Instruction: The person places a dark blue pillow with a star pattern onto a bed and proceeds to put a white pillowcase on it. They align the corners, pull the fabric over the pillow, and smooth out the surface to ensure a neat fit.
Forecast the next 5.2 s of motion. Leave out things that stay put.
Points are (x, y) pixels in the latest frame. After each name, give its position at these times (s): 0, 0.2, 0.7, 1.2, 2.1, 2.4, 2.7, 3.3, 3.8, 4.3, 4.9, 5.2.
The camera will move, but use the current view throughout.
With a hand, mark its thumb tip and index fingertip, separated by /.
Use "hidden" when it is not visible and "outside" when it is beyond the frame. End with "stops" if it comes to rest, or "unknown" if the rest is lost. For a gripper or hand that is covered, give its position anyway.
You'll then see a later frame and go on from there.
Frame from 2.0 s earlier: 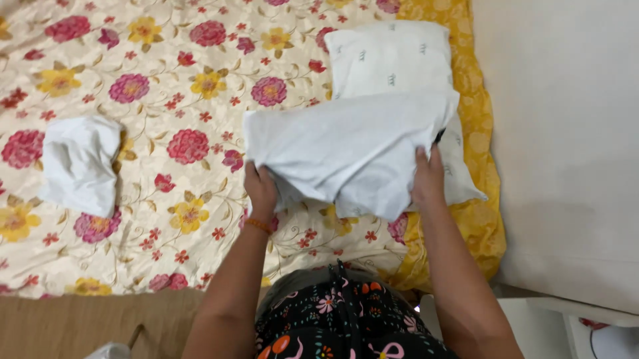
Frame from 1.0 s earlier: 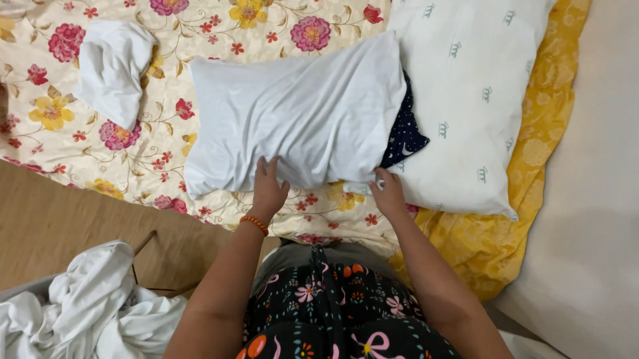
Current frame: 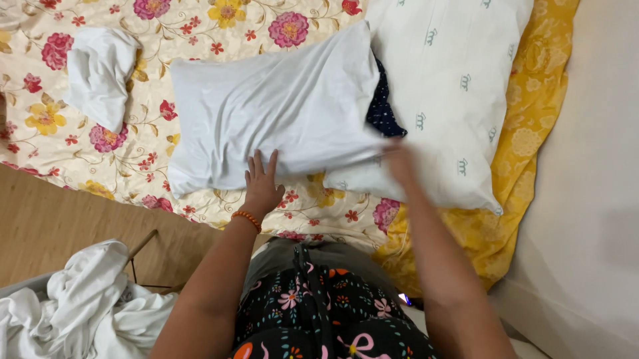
white pillowcase: (278, 115) (302, 115) (301, 113) (295, 113) (299, 116) (295, 119) (292, 124) (289, 122) (317, 110) (343, 96) (358, 101) (354, 99)
dark blue star-patterned pillow: (382, 112) (387, 113) (399, 116) (412, 119) (384, 95) (377, 89) hidden hidden hidden (466, 97) hidden hidden
left hand: (281, 190)/(275, 150) (290, 196)/(280, 156) (290, 184)/(283, 158) (305, 163)/(290, 118) (266, 99)/(252, 75) (272, 109)/(259, 88) (263, 103)/(244, 81) (242, 96)/(249, 91) (285, 74)/(280, 41) (324, 152)/(321, 117) (330, 164)/(335, 125) (327, 167)/(330, 125)
right hand: (371, 164)/(377, 167) (433, 150)/(433, 155) (421, 145)/(417, 135) (389, 153)/(392, 149) (374, 80)/(387, 70) (364, 100)/(376, 91) (384, 96)/(383, 98) (391, 123)/(392, 126) (452, 126)/(448, 122) (480, 84)/(468, 91) (514, 68)/(511, 75) (477, 116)/(472, 115)

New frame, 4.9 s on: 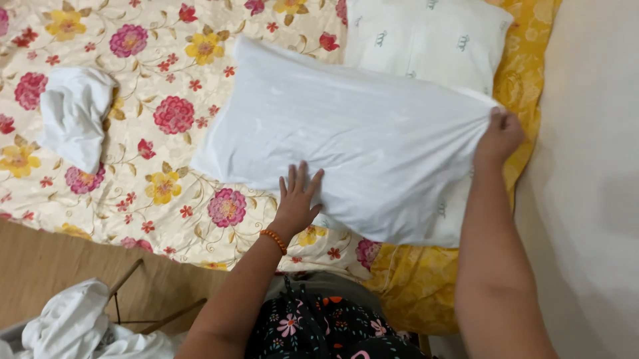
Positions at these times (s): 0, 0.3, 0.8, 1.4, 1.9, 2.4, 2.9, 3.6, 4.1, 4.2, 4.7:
white pillowcase: (344, 145) (341, 143) (335, 142) (333, 141) (345, 137) (335, 135) (308, 142) (260, 123) (225, 197) (233, 201) (227, 203)
dark blue star-patterned pillow: hidden hidden hidden hidden hidden hidden hidden (319, 145) (267, 172) (279, 180) (248, 183)
left hand: (320, 206)/(323, 169) (318, 209)/(318, 169) (315, 208)/(317, 170) (314, 209)/(313, 175) (316, 212)/(323, 177) (309, 216)/(307, 182) (318, 196)/(328, 161) (192, 141)/(166, 117) (144, 160)/(92, 136) (171, 166)/(129, 144) (137, 145)/(111, 138)
right hand: (493, 110)/(491, 116) (461, 157)/(456, 154) (423, 208)/(424, 204) (441, 214)/(441, 216) (474, 191)/(483, 196) (425, 184)/(446, 181) (343, 175)/(350, 161) (412, 112)/(449, 86) (377, 99)/(369, 94) (378, 105)/(369, 102) (386, 111)/(389, 124)

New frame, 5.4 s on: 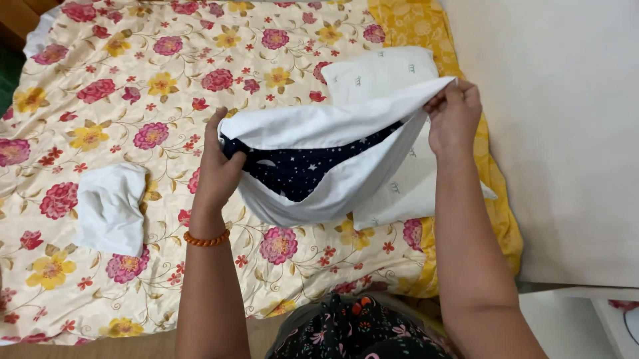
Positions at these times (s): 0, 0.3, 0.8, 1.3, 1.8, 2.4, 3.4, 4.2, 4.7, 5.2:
white pillowcase: (324, 175) (331, 186) (333, 199) (305, 190) (227, 151) (231, 168) (304, 172) (348, 177) (353, 178) (354, 184)
dark blue star-patterned pillow: (300, 168) (314, 176) (322, 189) (297, 162) (211, 118) (191, 117) (444, 88) (448, 140) (453, 136) (453, 132)
left hand: (242, 156)/(226, 109) (263, 150)/(246, 120) (273, 192)/(216, 140) (228, 177)/(222, 173) (47, 105)/(74, 93) (132, 99)/(173, 110) (217, 166)/(198, 142) (295, 222)/(276, 207) (286, 211)/(282, 208) (280, 187)/(277, 183)
right hand: (451, 81)/(452, 82) (406, 148)/(444, 136) (411, 165)/(408, 156) (393, 145)/(390, 139) (391, 128)/(383, 107) (255, 191)/(290, 117) (429, 124)/(434, 132) (402, 181)/(413, 167) (342, 159)/(346, 142) (350, 179)/(349, 164)

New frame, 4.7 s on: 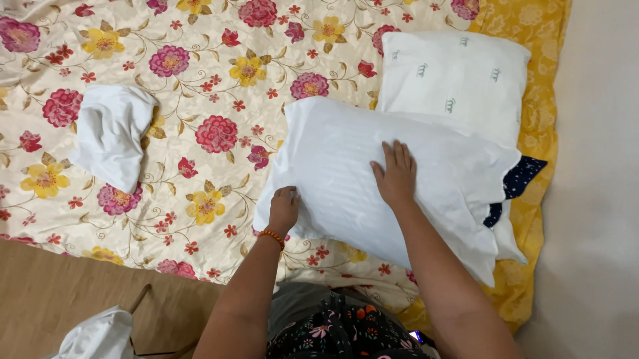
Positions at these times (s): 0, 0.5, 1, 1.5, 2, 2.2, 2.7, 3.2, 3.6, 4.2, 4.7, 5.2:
white pillowcase: (379, 184) (378, 191) (378, 190) (376, 186) (388, 187) (388, 185) (391, 191) (388, 196) (388, 208) (384, 203) (393, 216) (392, 211)
dark blue star-patterned pillow: (519, 179) (523, 178) (520, 171) (522, 172) (535, 180) (537, 177) (538, 180) (537, 182) (537, 192) (527, 189) (533, 203) (533, 228)
left hand: (296, 195)/(293, 188) (298, 162)/(296, 155) (296, 159)/(293, 163) (322, 157)/(322, 157) (302, 169)/(301, 169) (304, 170)/(304, 171) (308, 164)/(307, 166) (302, 158)/(298, 154) (306, 166)/(308, 161) (300, 176)/(305, 174) (306, 186)/(306, 174) (323, 208)/(296, 193)
right hand: (374, 162)/(385, 142) (376, 189)/(381, 170) (373, 187)/(378, 169) (375, 182)/(377, 180) (391, 188)/(394, 188) (404, 160)/(403, 157) (403, 139)/(406, 139) (427, 150)/(428, 152) (428, 165)/(430, 168) (357, 131)/(350, 129) (364, 151)/(363, 156) (411, 158)/(410, 162)

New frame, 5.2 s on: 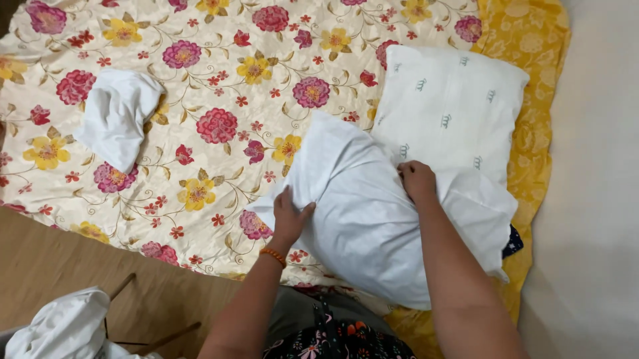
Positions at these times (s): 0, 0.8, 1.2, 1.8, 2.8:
white pillowcase: (379, 214) (376, 201) (378, 200) (379, 195) (374, 210)
dark blue star-patterned pillow: (513, 241) (497, 237) (506, 233) (506, 223) (483, 223)
left hand: (313, 204)/(288, 187) (334, 201)/(325, 200) (336, 193)/(326, 194) (366, 222)/(354, 176) (330, 165)/(296, 146)
right hand: (403, 165)/(402, 169) (353, 249)/(379, 213) (358, 231)/(381, 197) (367, 226)/(382, 195) (468, 221)/(463, 227)

